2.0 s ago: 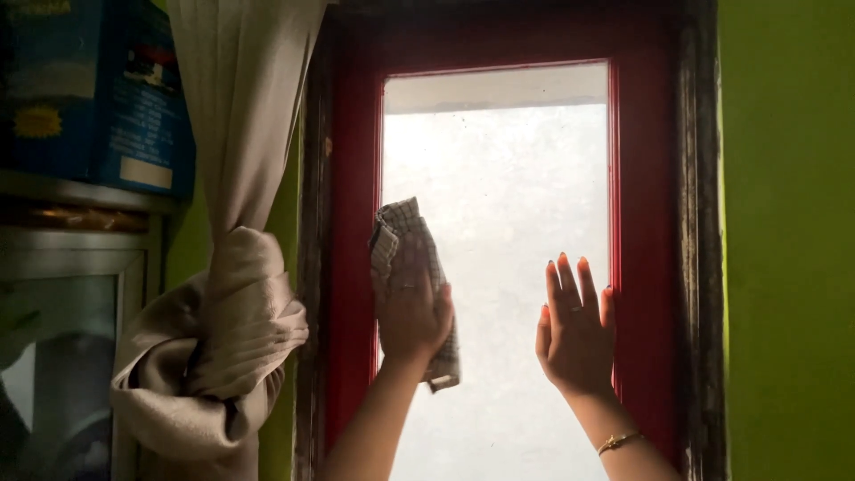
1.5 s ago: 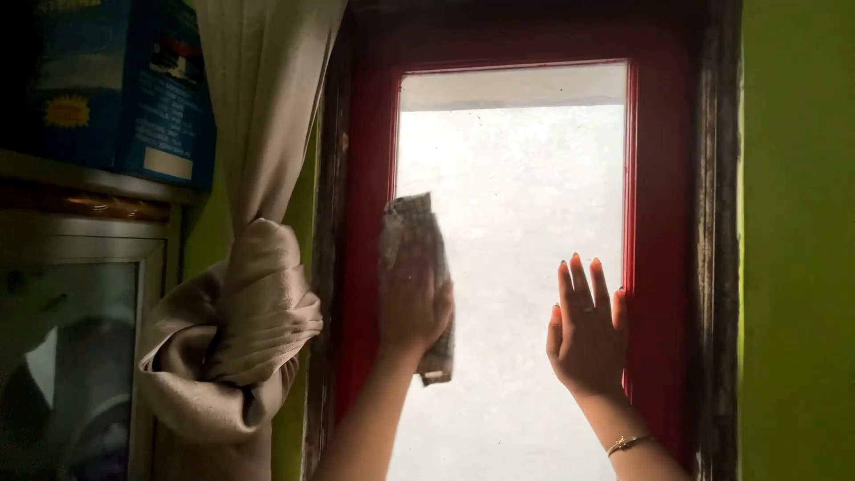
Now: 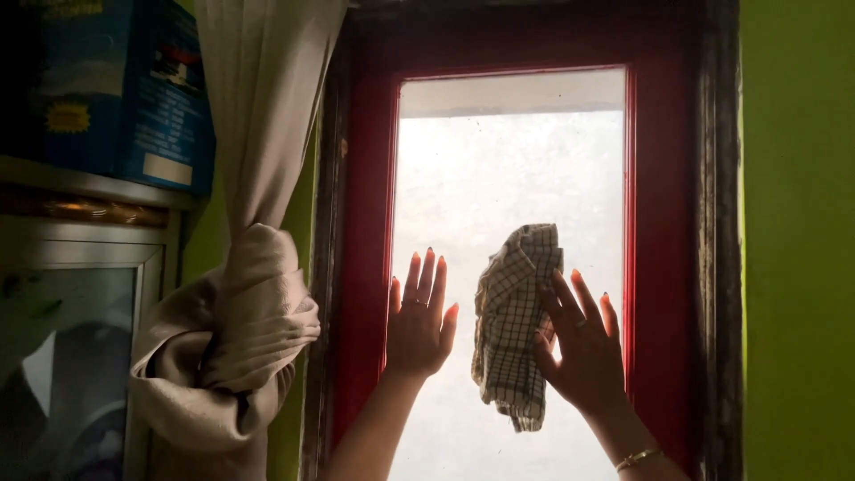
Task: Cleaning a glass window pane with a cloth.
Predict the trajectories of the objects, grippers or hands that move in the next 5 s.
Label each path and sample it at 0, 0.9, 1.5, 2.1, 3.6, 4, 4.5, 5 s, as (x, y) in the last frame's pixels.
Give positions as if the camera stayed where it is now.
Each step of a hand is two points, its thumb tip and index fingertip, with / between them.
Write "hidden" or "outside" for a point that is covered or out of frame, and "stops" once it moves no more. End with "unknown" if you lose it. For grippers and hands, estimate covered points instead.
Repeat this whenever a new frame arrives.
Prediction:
checkered cloth: (516, 323) (537, 296) (534, 299) (547, 292) (557, 307) (564, 319) (565, 330) (543, 329)
left hand: (455, 305)/(441, 260) (453, 307)/(436, 263) (447, 307)/(436, 264) (445, 308)/(433, 265) (440, 310)/(429, 265) stops
right hand: (537, 329)/(544, 284) (489, 280)/(526, 234) (483, 285)/(505, 247) (512, 282)/(512, 242) (507, 297)/(519, 259) (503, 302)/(510, 265) (504, 312)/(513, 276) (491, 323)/(494, 283)

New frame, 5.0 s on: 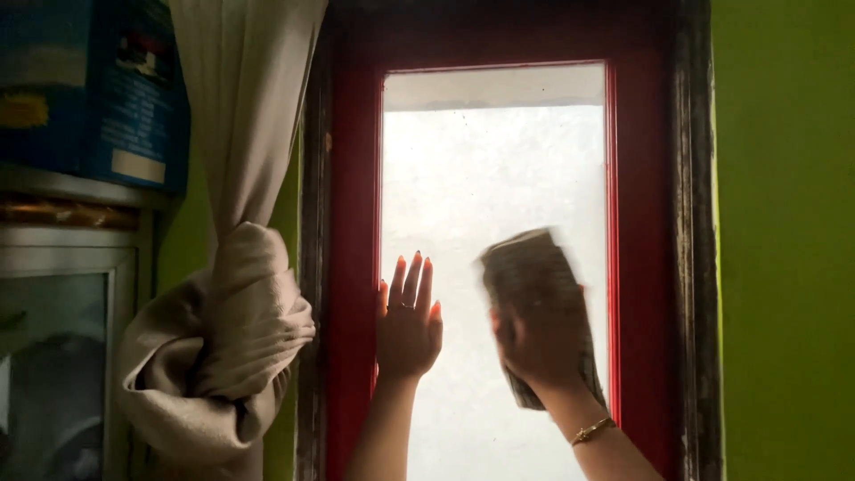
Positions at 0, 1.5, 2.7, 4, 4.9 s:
checkered cloth: (540, 318) (490, 341) (435, 300) (412, 294) (398, 302)
left hand: (434, 305)/(425, 261) (488, 351)/(486, 298) (466, 273)/(445, 229) (445, 271)/(429, 227) (436, 280)/(420, 235)
right hand: (489, 313)/(491, 274) (519, 295)/(526, 255) (529, 300)/(533, 257) stops

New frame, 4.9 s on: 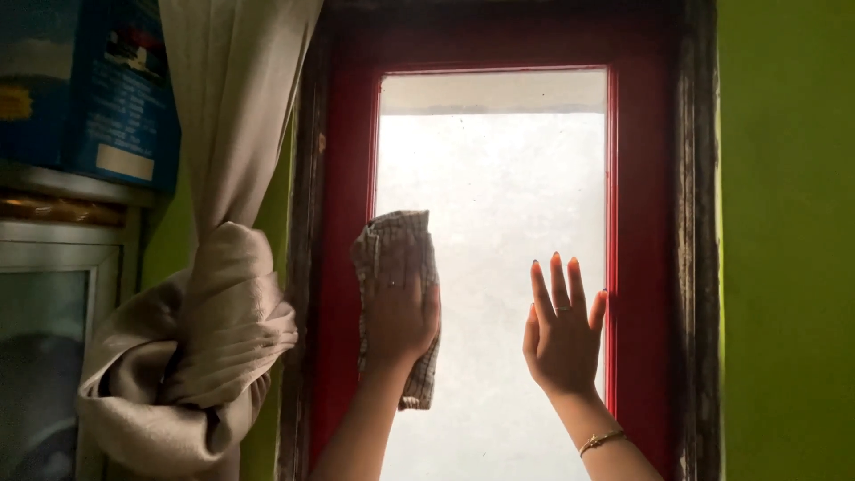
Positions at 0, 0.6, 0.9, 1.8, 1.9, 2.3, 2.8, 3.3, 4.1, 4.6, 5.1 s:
checkered cloth: (398, 305) (444, 296) (463, 355) (479, 336) (468, 309) (429, 350) (401, 310) (491, 324) (480, 292) (497, 339) (566, 321)
left hand: (437, 284)/(421, 240) (475, 289)/(476, 245) (483, 319)/(468, 285) (517, 322)/(519, 279) (503, 305)/(520, 267) (466, 320)/(449, 281) (436, 287)/(426, 243) (458, 278)/(449, 243) (442, 291)/(430, 246) stops
right hand: (534, 307)/(534, 264) (535, 307)/(541, 262) (535, 307)/(544, 263) (535, 308)/(542, 265) (535, 308)/(541, 267) (536, 310)/(543, 266) (520, 313)/(538, 270) (500, 334)/(504, 285) (431, 298)/(481, 245) (477, 336)/(490, 296) (534, 317)/(552, 272)

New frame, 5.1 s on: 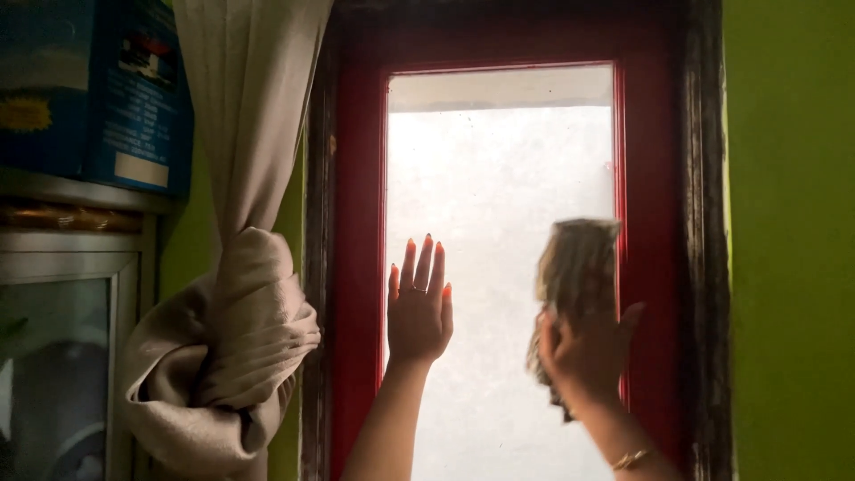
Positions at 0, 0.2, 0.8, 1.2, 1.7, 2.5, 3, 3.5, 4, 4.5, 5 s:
checkered cloth: (576, 314) (478, 333) (558, 320) (534, 265) (477, 320) (478, 292) (532, 348) (573, 319) (546, 284) (499, 333) (549, 359)
right hand: (543, 310)/(561, 266) (467, 345)/(477, 295) (535, 315)/(552, 268) (511, 277)/(511, 251) (467, 327)/(469, 283) (467, 305)/(478, 257) (504, 348)/(522, 303) (536, 313)/(560, 278) (517, 289)/(533, 245) (487, 341)/(492, 304) (522, 357)/(546, 310)

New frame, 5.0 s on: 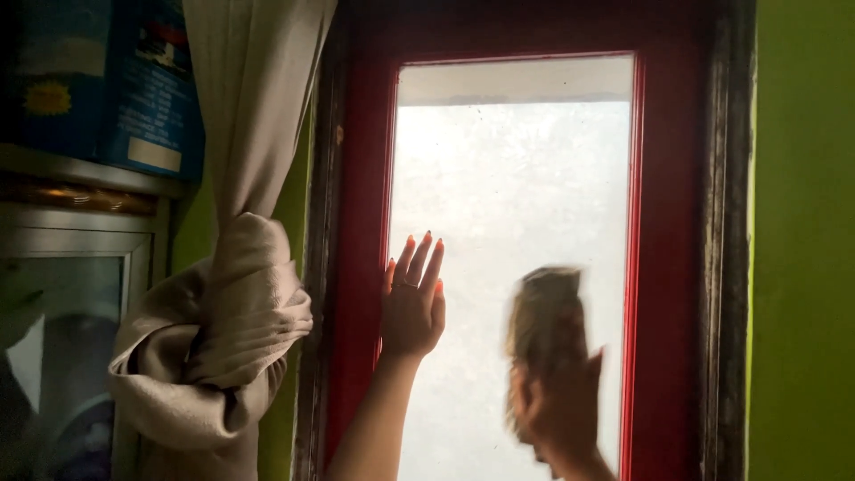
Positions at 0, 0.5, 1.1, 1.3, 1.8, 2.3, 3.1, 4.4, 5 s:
checkered cloth: (546, 361) (566, 290) (493, 294) (587, 289) (486, 313) (501, 340) (462, 288) (467, 300) (503, 342)
left hand: (437, 283)/(439, 241) (433, 281)/(438, 238) (439, 281)/(439, 240) (434, 282)/(437, 238) (437, 284)/(435, 241) (484, 344)/(492, 288) (488, 282)/(470, 232) (487, 296)/(484, 242) (516, 334)/(523, 282)
right hand: (520, 358)/(546, 310) (530, 301)/(542, 268) (480, 314)/(484, 269) (542, 286)/(550, 265) (470, 325)/(487, 272) (492, 332)/(520, 291) (536, 299)/(548, 255) (543, 305)/(546, 263) (546, 307)/(553, 262)

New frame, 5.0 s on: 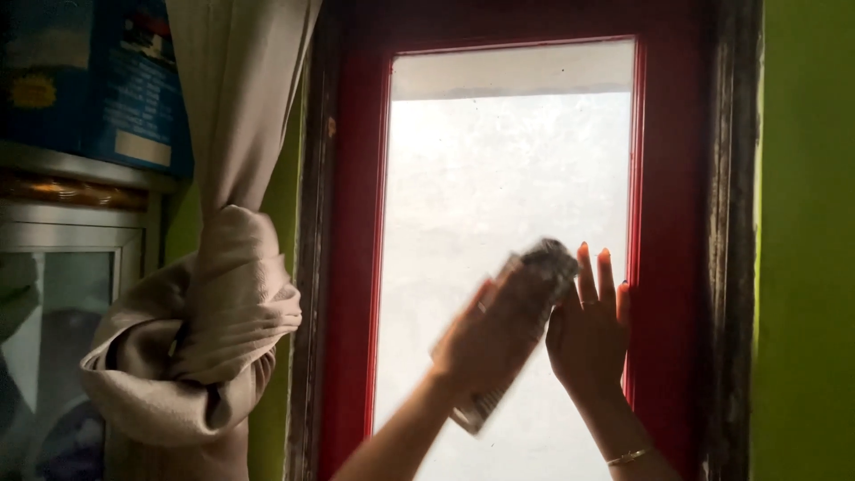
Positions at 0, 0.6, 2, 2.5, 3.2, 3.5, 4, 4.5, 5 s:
checkered cloth: (510, 334) (510, 343) (500, 324) (519, 350) (516, 341) (419, 285) (501, 318) (509, 348) (441, 347)
left hand: (523, 326)/(530, 275) (526, 343)/(526, 289) (514, 320)/(515, 265) (539, 342)/(540, 292) (534, 338)/(533, 283) (446, 272)/(430, 229) (517, 312)/(529, 268) (526, 333)/(517, 282) (464, 329)/(440, 286)

